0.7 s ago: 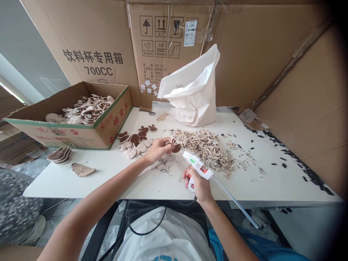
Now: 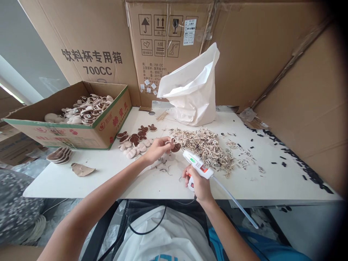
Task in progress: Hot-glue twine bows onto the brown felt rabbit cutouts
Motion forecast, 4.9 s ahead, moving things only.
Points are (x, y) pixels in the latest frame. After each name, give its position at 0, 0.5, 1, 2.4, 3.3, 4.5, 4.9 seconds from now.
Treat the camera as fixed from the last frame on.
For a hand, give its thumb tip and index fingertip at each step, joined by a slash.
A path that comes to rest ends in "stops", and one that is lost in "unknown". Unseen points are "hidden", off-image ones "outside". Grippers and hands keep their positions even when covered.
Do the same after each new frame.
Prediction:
brown felt rabbit cutout with twine bow: (175, 146) (175, 147) (175, 147) (173, 145) (173, 145) (180, 167) (181, 166)
left hand: (174, 145)/(172, 147) (174, 145)/(173, 148) (174, 146)/(175, 148) (174, 143)/(172, 147) (174, 142)/(172, 147) (184, 167)/(183, 170) (183, 161)/(178, 166)
right hand: (187, 170)/(188, 176) (187, 169)/(188, 176) (187, 169)/(188, 176) (188, 169)/(188, 176) (191, 166)/(189, 172) (186, 162)/(186, 165) (188, 161)/(188, 164)

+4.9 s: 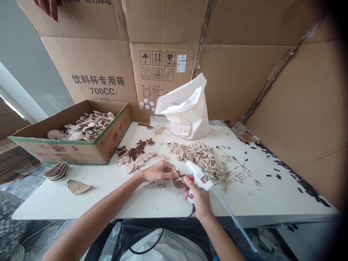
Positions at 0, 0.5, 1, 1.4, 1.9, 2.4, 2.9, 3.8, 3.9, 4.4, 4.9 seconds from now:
left hand: (179, 175)/(175, 181) (165, 149)/(164, 157) (169, 166)/(168, 166) (164, 159)/(166, 161) (166, 168)/(168, 169) (164, 159)/(161, 163) (167, 170)/(167, 171) (168, 171)/(170, 172) (170, 172)/(170, 174) (173, 177)/(171, 177) (176, 172)/(179, 173)

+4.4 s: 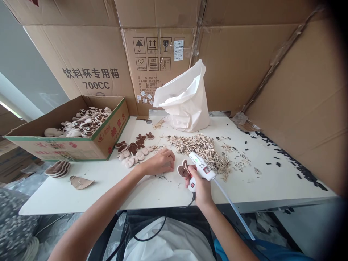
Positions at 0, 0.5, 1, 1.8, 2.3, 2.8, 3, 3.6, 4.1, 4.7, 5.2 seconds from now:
left hand: (174, 169)/(172, 169) (176, 165)/(180, 165) (177, 164)/(174, 160) (175, 161)/(177, 152) (175, 158)/(176, 155) (174, 153)/(172, 155) (172, 149)/(170, 153) (171, 150)/(168, 153) (169, 146)/(166, 153) (170, 149)/(168, 153) (173, 157)/(173, 156)

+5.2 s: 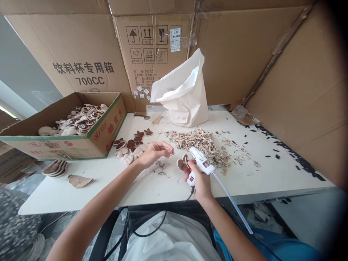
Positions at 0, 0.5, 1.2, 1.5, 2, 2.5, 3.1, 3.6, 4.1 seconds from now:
left hand: (172, 152)/(172, 151) (175, 163)/(174, 162) (178, 167)/(176, 165) (179, 167)/(177, 165) (179, 166)/(176, 164) (178, 165)/(173, 157) (179, 165)/(175, 166) (179, 166)/(177, 164) (180, 167)/(182, 161)

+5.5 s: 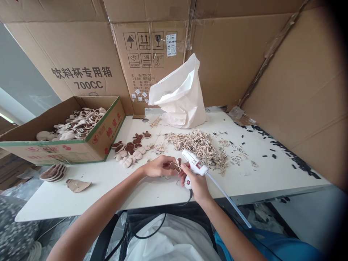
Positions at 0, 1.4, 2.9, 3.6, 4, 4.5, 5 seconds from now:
left hand: (179, 174)/(179, 172) (177, 172)/(176, 173) (173, 161)/(179, 156) (172, 155)/(171, 156) (172, 154)/(169, 155) stops

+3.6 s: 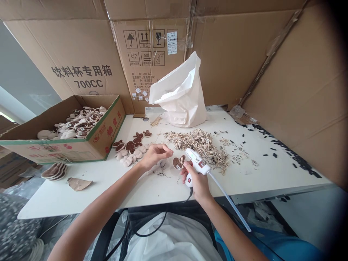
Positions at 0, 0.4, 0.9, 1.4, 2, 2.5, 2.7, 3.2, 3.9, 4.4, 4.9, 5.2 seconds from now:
left hand: (173, 154)/(171, 155) (172, 153)/(170, 153) (172, 154)/(171, 154) (170, 152)/(170, 153) (169, 144)/(165, 154) (178, 162)/(176, 161) (182, 167)/(174, 169) (179, 157)/(174, 165) (178, 161)/(174, 166) (179, 165)/(174, 168) (180, 170)/(176, 171) (181, 167)/(177, 170)

